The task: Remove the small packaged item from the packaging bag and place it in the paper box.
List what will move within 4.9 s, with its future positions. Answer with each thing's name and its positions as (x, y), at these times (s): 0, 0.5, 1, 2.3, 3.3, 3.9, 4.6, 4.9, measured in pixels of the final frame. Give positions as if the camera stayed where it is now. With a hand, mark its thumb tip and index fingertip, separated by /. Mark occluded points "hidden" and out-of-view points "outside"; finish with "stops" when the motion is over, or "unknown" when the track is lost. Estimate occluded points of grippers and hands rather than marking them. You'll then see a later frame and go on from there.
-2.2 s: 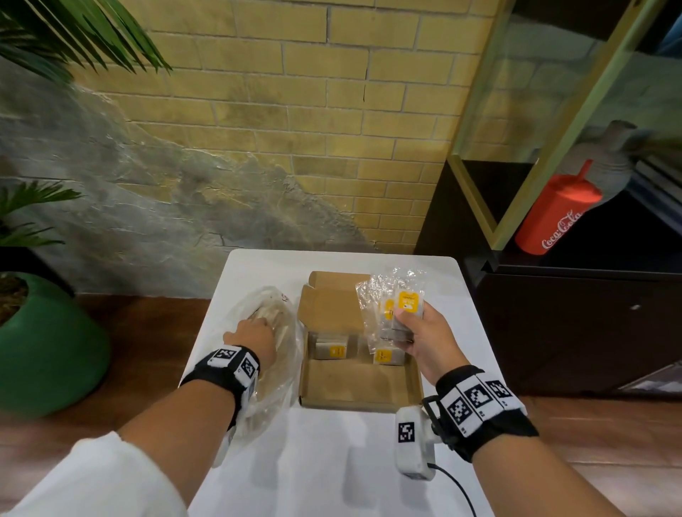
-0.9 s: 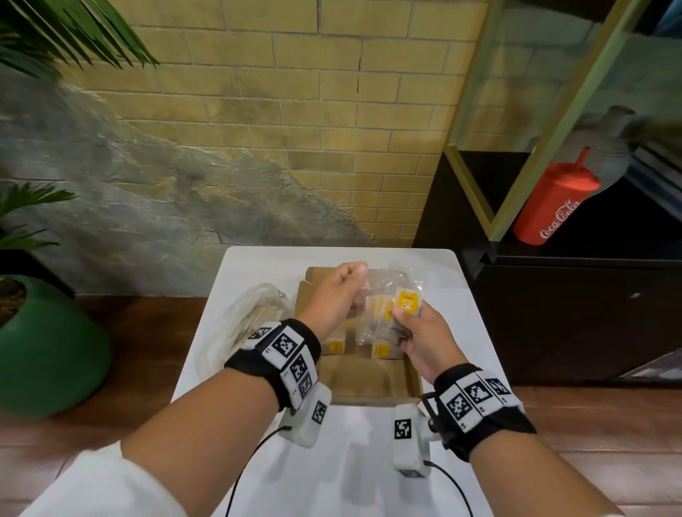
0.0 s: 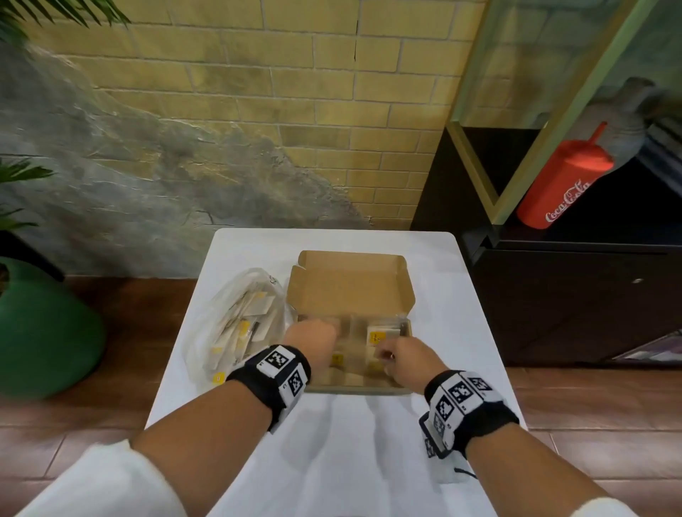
clear packets with yellow labels: hidden hidden hidden hidden (367, 290) (358, 303) (359, 315) (364, 310)
left hand: (322, 343)/(327, 343) (306, 327)/(322, 326) (318, 338)/(328, 333) (254, 315)/(254, 300) (364, 306)/(363, 288) (336, 281)/(352, 267) (362, 282)/(373, 288) (364, 283)/(367, 270)
right hand: (392, 363)/(377, 363) (402, 339)/(387, 336) (406, 362)/(396, 345) (382, 354)/(370, 347) (382, 289)/(386, 274) (377, 322)/(384, 279) (371, 324)/(383, 325) (378, 318)/(392, 318)

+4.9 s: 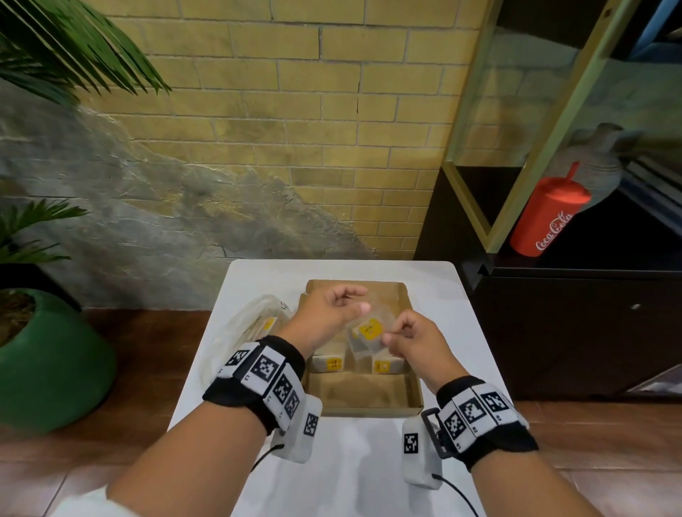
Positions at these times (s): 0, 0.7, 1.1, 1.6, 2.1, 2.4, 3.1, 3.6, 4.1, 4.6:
clear packets with yellow labels: (369, 329) (380, 361) (381, 361) (385, 365) (382, 364) (382, 364) hidden hidden hidden hidden
clear packets with yellow labels: hidden hidden hidden hidden hidden hidden (278, 323) (340, 324) (338, 344) (359, 343)
left hand: (368, 304)/(370, 293) (334, 351)/(336, 358) (317, 351)/(330, 350) (321, 383)/(327, 379) (288, 345)/(288, 332) (261, 356)/(250, 346) (249, 327)/(261, 327) (317, 329)/(305, 317) (319, 343)/(323, 311) (353, 315)/(342, 323)
right hand: (382, 338)/(394, 337) (402, 372)/(392, 376) (408, 361)/(395, 362) (393, 393)/(381, 381) (389, 384)/(374, 377) (382, 384)/(369, 377) (372, 369)/(359, 364) (341, 320)/(335, 326) (342, 356)/(343, 352) (367, 361)/(366, 335)

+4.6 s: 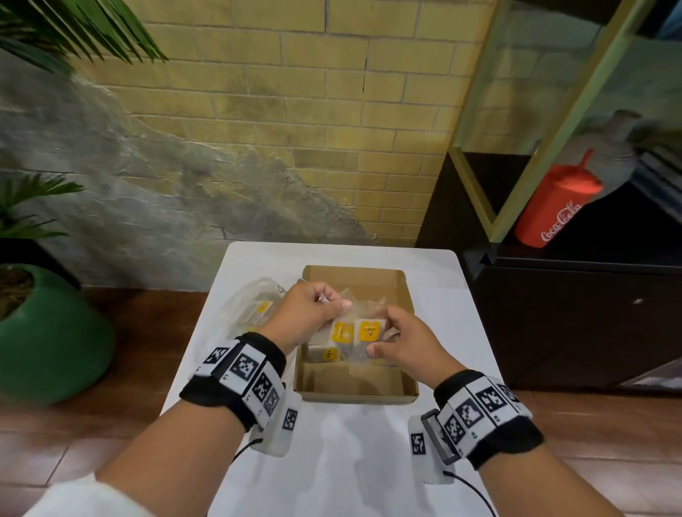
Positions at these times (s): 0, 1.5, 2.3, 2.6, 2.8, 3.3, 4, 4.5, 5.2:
clear packets with yellow labels: (356, 329) (398, 325) (376, 349) (376, 356) (380, 359) (361, 363) (348, 368) (336, 354) (330, 356)
left hand: (351, 301)/(339, 308) (331, 351)/(333, 355) (311, 341)/(319, 344) (317, 346)/(331, 337) (315, 373)/(320, 374) (336, 372)/(335, 369) (346, 357)/(347, 351) (325, 347)/(336, 332) (317, 371)/(322, 371)
right hand: (363, 348)/(363, 322) (404, 336)/(402, 330) (401, 348)/(382, 352) (397, 351)/(386, 353) (389, 378)/(382, 381) (376, 359)/(377, 372) (360, 358)/(353, 354) (375, 368)/(369, 363) (376, 377)/(371, 360)

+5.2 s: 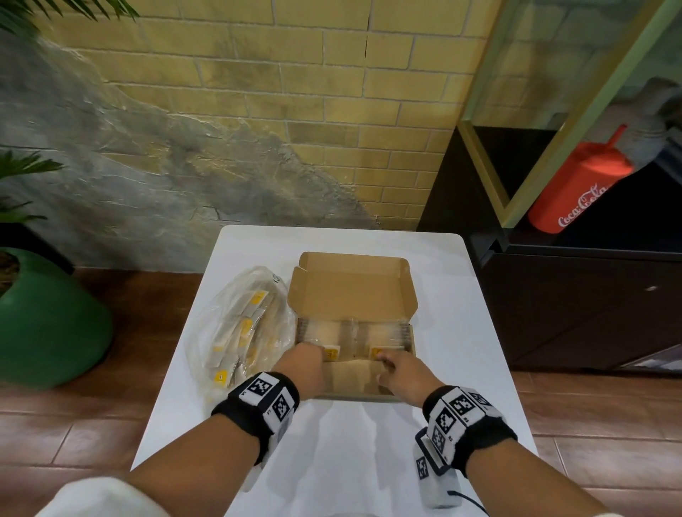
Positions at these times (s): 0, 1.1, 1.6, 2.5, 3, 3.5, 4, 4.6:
single clear packet with yellow label: hidden (253, 301) (306, 275) (359, 360) (364, 355) (372, 366) (366, 349) (360, 323)
single clear packet with yellow label: hidden hidden hidden (253, 299) (252, 297) (258, 298) (272, 287) (338, 306)
left hand: (316, 367)/(322, 365) (241, 318)/(245, 315) (282, 285)/(281, 280) (257, 327)/(258, 319) (249, 321)/(249, 307) (247, 313)/(248, 308) (266, 295)/(254, 274) (338, 309)/(325, 309)
right hand: (378, 373)/(374, 353) (378, 366)/(366, 360) (358, 339)/(351, 328) (368, 364)/(363, 358) (372, 349)/(369, 353) (379, 357)/(375, 358) (378, 338)/(387, 294) (345, 325)/(347, 299)

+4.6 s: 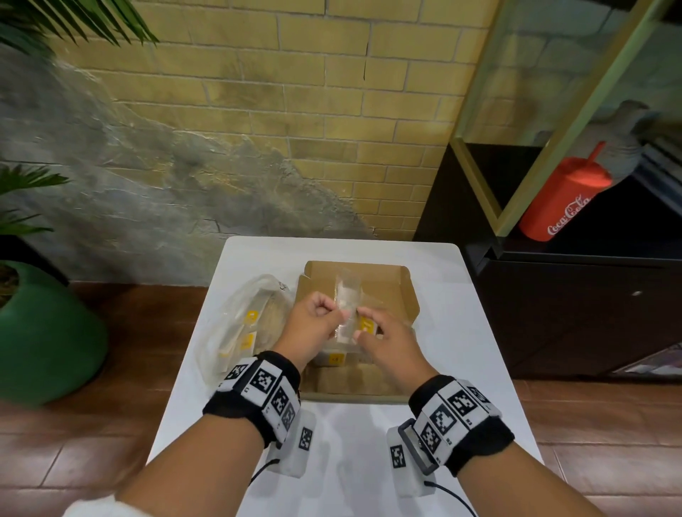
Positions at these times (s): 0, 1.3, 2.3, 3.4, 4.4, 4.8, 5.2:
single clear packet with yellow label: (368, 325) (385, 327) (368, 365) (382, 359) (383, 357) (391, 341) (398, 325)
single clear packet with yellow label: (346, 309) (370, 317) (358, 376) (340, 375) (333, 367) (353, 349) (347, 349)
left hand: (347, 312)/(335, 312) (371, 325)/(370, 327) (348, 380)/(356, 370) (325, 367)/(336, 364) (313, 362)/(326, 354) (329, 347)/(336, 340) (328, 341)/(334, 342)
right hand: (354, 327)/(355, 303) (381, 317)/(374, 308) (381, 370)/(377, 366) (409, 367)/(391, 367) (410, 374)/(395, 357) (374, 364)/(369, 351) (403, 328)/(404, 335)

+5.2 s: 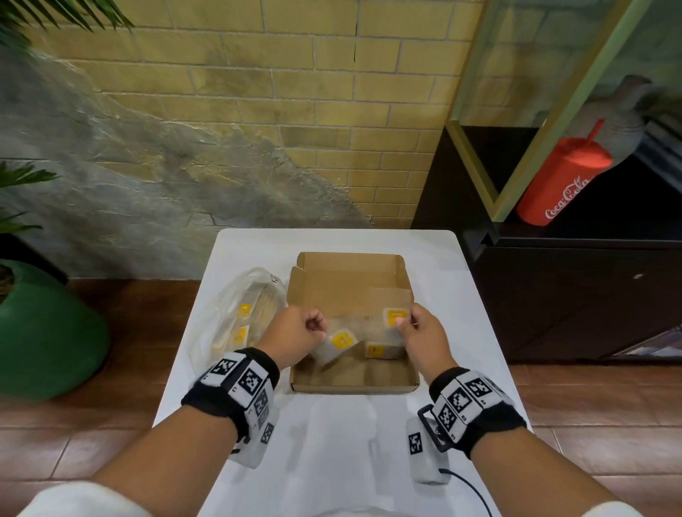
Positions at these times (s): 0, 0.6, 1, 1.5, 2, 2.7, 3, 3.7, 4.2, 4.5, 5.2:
single clear packet with yellow label: (392, 316) (379, 348) (382, 350) stops
single clear packet with yellow label: (340, 341) (328, 350) (326, 350) (321, 354) stops
bunch of clear packets: hidden hidden hidden hidden hidden (256, 295) (310, 253) (357, 306) (341, 375) (364, 373) (358, 311)
left hand: (321, 334)/(325, 335) (309, 338)/(321, 330) (312, 366)/(319, 362) (298, 320)/(303, 316) (238, 349)/(228, 339) (250, 309)/(238, 305) (306, 267)/(297, 253) (359, 319)/(368, 311) (298, 372)/(303, 336) (273, 374)/(295, 364) (289, 314)/(312, 305)
right hand: (397, 318)/(397, 325) (415, 385)/(400, 364) (393, 373)/(384, 366) (389, 367)/(372, 362) (378, 361)/(363, 360) (382, 336)/(365, 334) (358, 286)/(356, 247) (376, 291)/(349, 279) (369, 377)/(369, 382) (375, 376)/(379, 357) (372, 314)/(393, 275)

